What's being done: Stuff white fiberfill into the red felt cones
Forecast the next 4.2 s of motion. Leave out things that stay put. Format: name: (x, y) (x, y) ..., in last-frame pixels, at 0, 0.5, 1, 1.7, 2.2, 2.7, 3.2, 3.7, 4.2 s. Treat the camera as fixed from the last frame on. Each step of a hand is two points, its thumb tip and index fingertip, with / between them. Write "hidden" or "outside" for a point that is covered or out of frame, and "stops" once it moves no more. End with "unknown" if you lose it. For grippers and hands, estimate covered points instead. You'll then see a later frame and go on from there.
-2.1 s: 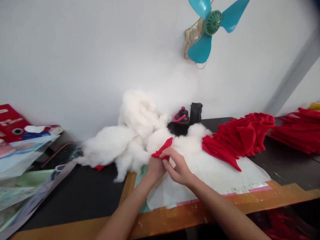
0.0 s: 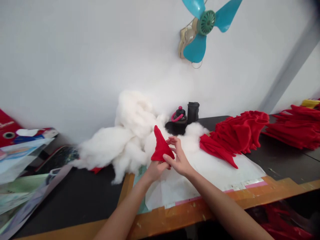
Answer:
red felt cone: (161, 147) (160, 149) (176, 145) (177, 144) (182, 142) (185, 140) (168, 142) (174, 139) (164, 147)
clump of white fiberfill: hidden hidden (172, 163) (171, 157) (150, 143) (171, 159) (170, 158) (170, 145) (173, 147)
left hand: (169, 164)/(170, 163) (166, 163)/(162, 167) (177, 162)/(176, 151) (168, 160)/(170, 154) (141, 145)/(139, 144) (166, 164)/(162, 156) (166, 159)/(169, 148) (165, 152)/(166, 146) (169, 155)/(166, 150)
right hand: (165, 155)/(167, 140) (169, 158)/(159, 146) (181, 146)/(177, 140) (183, 138)/(180, 138) (186, 138)/(185, 139) (190, 140)/(193, 133) (173, 146)/(169, 144) (172, 150)/(171, 144) (173, 150)/(173, 147)

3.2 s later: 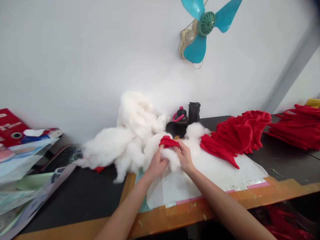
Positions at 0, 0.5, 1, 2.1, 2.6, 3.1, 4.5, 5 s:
red felt cone: (169, 142) (175, 139) (165, 147) (167, 149) (166, 147) (163, 145) (140, 134) (167, 146)
clump of white fiberfill: (170, 157) (171, 145) (174, 147) (167, 156) (168, 161) (167, 158) (145, 141) (171, 156)
left hand: (167, 158)/(170, 147) (166, 151)/(167, 145) (170, 155)/(167, 149) (167, 154)/(162, 153) (164, 151)/(159, 153) (163, 153)/(159, 151) (147, 144)/(143, 139) (168, 158)/(167, 156)
right hand: (174, 146)/(170, 144) (173, 150)/(172, 144) (174, 150)/(174, 147) (170, 153)/(174, 150) (174, 156)/(171, 148) (169, 155)/(172, 147) unknown

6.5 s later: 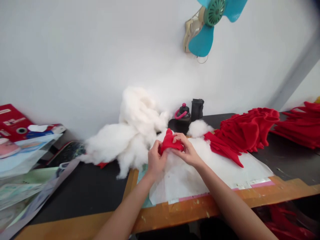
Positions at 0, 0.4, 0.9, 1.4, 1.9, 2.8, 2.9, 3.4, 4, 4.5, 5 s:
red felt cone: (170, 143) (178, 144) (173, 147) (172, 148) (164, 146) (171, 140) (170, 141) (164, 138) (171, 140) (179, 141) (176, 142)
clump of white fiberfill: hidden hidden hidden hidden hidden (170, 148) (171, 146) (164, 141) hidden hidden hidden
left hand: (166, 150)/(165, 151) (178, 159)/(177, 161) (167, 156)/(170, 152) (169, 158)/(169, 156) (158, 152)/(156, 155) (165, 146)/(161, 146) (166, 148)/(162, 150) (158, 144)/(155, 148) (165, 151)/(162, 147) (182, 159)/(180, 147) (181, 158)/(180, 162)
right hand: (174, 150)/(176, 145) (184, 145)/(185, 144) (182, 150)/(181, 150) (178, 153)/(173, 144) (176, 155)/(173, 153) (176, 145)/(182, 143) (173, 144)/(179, 142) (171, 155)/(170, 140) (178, 147)/(178, 137) (184, 136)/(180, 135) (180, 142)/(175, 139)

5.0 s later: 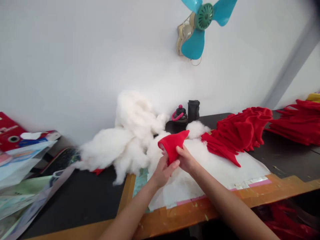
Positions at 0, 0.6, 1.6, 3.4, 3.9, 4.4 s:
red felt cone: (173, 144) (172, 156) (168, 150) (171, 154) stops
left hand: (178, 161)/(177, 164) (187, 171)/(174, 152) (170, 154)/(177, 160) unknown
right hand: (176, 145)/(172, 142) (165, 149)/(170, 148) (169, 149)/(167, 146) (169, 150)/(166, 150) (166, 150)/(171, 147) (166, 152)/(167, 149)

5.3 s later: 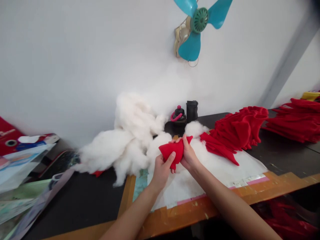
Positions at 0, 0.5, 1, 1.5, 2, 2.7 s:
red felt cone: (174, 150) (169, 147) (167, 148) (168, 146) (173, 147) (172, 148)
left hand: (176, 152)/(175, 160) (166, 148)/(169, 156) (171, 150)/(168, 150) (167, 148)/(165, 148) (167, 148)/(169, 150) (165, 146)/(164, 145)
right hand: (186, 134)/(179, 143) (174, 143)/(171, 140) (171, 151)/(173, 147) (177, 145)/(176, 137) (174, 147)/(175, 143) (176, 142)/(176, 139)

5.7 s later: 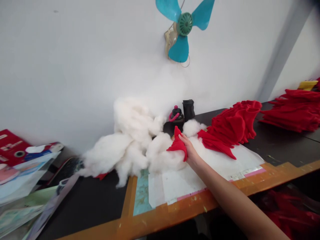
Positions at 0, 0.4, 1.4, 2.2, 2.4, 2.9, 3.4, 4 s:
red felt cone: (178, 144) (178, 143) (168, 151) (162, 147) (167, 147) (165, 148) (163, 148) (162, 148)
wad of white fiberfill: (169, 161) (171, 159) (169, 165) (163, 159) (168, 160) (166, 162) hidden hidden
right hand: (179, 135)/(178, 135) (179, 135)/(177, 131) (170, 153)/(170, 148) (169, 156)/(164, 144) (173, 153)/(171, 143) (175, 155)/(170, 144) (173, 156)/(166, 148) (176, 154)/(178, 153)

